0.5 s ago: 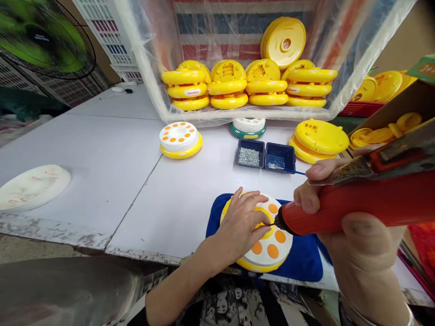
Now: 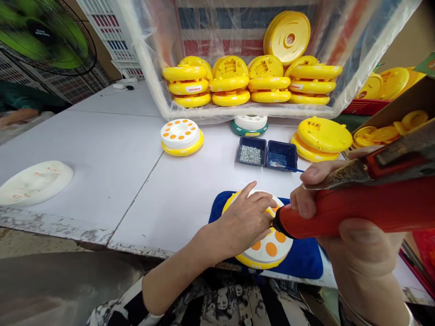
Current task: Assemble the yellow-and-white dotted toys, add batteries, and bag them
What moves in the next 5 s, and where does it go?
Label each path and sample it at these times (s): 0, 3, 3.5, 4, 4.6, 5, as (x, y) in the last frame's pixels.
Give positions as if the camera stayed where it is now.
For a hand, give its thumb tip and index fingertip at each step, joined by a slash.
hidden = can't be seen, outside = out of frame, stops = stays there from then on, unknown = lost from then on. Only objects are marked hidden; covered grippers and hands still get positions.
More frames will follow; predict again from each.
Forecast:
red electric screwdriver: (360, 205) hidden (303, 164) (374, 150) (415, 93) (415, 93)
left hand: (276, 228)/(273, 225) (266, 240)/(260, 207) (265, 239)/(263, 206) (230, 243)/(223, 196) (236, 250)/(229, 196) (240, 254)/(233, 199)

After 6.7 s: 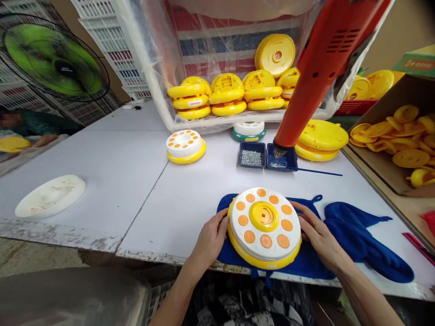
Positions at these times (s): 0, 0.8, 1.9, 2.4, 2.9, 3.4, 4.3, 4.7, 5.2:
yellow-and-white dotted toy: (264, 227) (201, 213) (261, 199) (267, 199) (260, 201) (262, 203) (277, 203) stops
yellow battery cover: hidden hidden hidden outside (306, 224) (327, 226) (295, 220) (293, 224) (292, 225)
left hand: (226, 216)/(229, 208) (183, 215)/(174, 203) (253, 192)/(247, 185) (255, 192)/(251, 185) (245, 192)/(243, 188) (247, 196)/(242, 190) (265, 210)/(250, 195) (263, 213)/(245, 195) (265, 217)/(243, 195)
right hand: (297, 215)/(289, 204) (283, 238)/(272, 228) outside outside (319, 226)/(308, 212) (329, 222)/(336, 225) (309, 227)/(307, 242) (307, 229)/(307, 244) (304, 228)/(304, 244)

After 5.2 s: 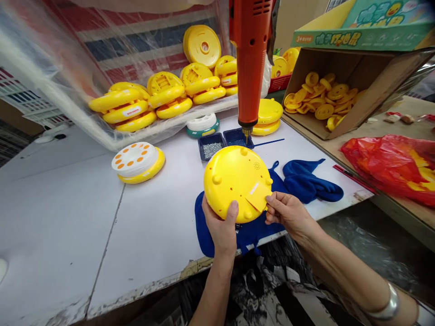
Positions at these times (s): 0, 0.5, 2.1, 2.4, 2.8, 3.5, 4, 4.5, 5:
yellow-and-white dotted toy: (238, 184) (234, 186) (206, 191) (218, 189) (215, 191) (212, 186) stops
red electric screwdriver: (251, 54) (251, 54) (296, 46) (254, 38) (281, 38) (281, 43) (281, 47) (272, 61) (273, 61)
yellow battery cover: (258, 197) (256, 193) (220, 179) (233, 180) (228, 183) (226, 178) (226, 178) hidden hidden
left hand: (233, 200)/(211, 189) (233, 205)/(209, 194) (194, 199)/(190, 192) (205, 192)/(204, 189) (189, 193)/(177, 185) (220, 146)/(214, 149) (218, 140)/(218, 144) (233, 182)/(237, 183) (241, 187)/(241, 186)
right hand: (264, 195)/(271, 208) (258, 199)/(263, 184) (285, 73)/(255, 90) (271, 72)/(230, 103) (312, 62)/(256, 71) unknown

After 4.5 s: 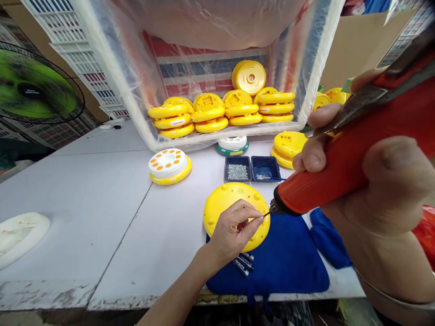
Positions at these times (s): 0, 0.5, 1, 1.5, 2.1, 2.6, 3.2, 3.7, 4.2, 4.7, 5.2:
yellow-and-white dotted toy: (237, 216) (237, 216) (237, 216) (238, 215) (239, 215) (237, 218) (211, 209) (189, 230) (186, 236) (175, 240) (178, 286)
red electric screwdriver: hidden hidden (313, 149) (295, 152) (295, 158) (280, 204) (270, 236) stops
small screw: (264, 216) (267, 221) (266, 207) (264, 204) hidden hidden hidden hidden hidden hidden hidden
left hand: (262, 220)/(265, 222) (270, 229)/(269, 227) (255, 215)/(260, 212) (256, 216)/(260, 211) (255, 216)/(260, 212) (215, 203)/(211, 189) (193, 238)/(166, 207) (86, 283)/(90, 245) (134, 238)/(154, 230) (136, 251)/(146, 231) (125, 238)/(161, 230)
right hand: (353, 128)/(375, 97) (356, 162)/(365, 132) (290, 171)/(292, 172) (281, 177)/(282, 174) (270, 191)/(274, 176) unknown

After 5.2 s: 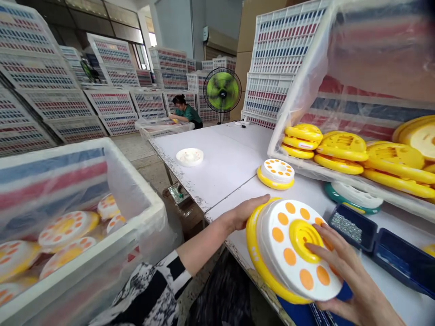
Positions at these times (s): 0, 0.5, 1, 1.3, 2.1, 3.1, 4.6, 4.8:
yellow-and-white dotted toy: (294, 251) (293, 258) (305, 225) (302, 236) (293, 214) (287, 205) (288, 205) (290, 208)
left hand: (271, 193)/(285, 207) (262, 194)/(277, 214) (286, 208)/(284, 202) (277, 197)/(290, 211) unknown
right hand: (315, 297)/(309, 245) (314, 311)/(308, 260) (324, 257)/(325, 222) (330, 267)/(320, 226) (313, 228)/(313, 207) (312, 220)/(310, 201) (317, 212)/(308, 198) (333, 211)/(312, 199)

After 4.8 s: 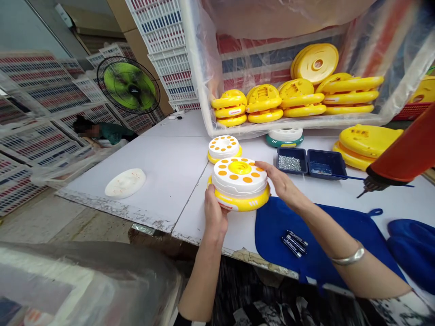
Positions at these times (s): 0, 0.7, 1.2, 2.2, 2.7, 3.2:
yellow-and-white dotted toy: (239, 183) (241, 186) (243, 193) (243, 192) (262, 190) (252, 180)
blue wiping cloth: (413, 251) (413, 251) (413, 251) (413, 251) (425, 247) (255, 185)
left hand: (214, 182)/(221, 177) (213, 183)/(221, 178) (205, 188)/(214, 176) (244, 214)/(221, 180) (261, 211)/(239, 176) (250, 211)/(224, 179)
right hand: (267, 167)/(253, 162) (256, 177)/(249, 161) (263, 182)/(259, 167) (270, 237)/(253, 213) (415, 254)/(410, 238) (248, 201)/(239, 186)

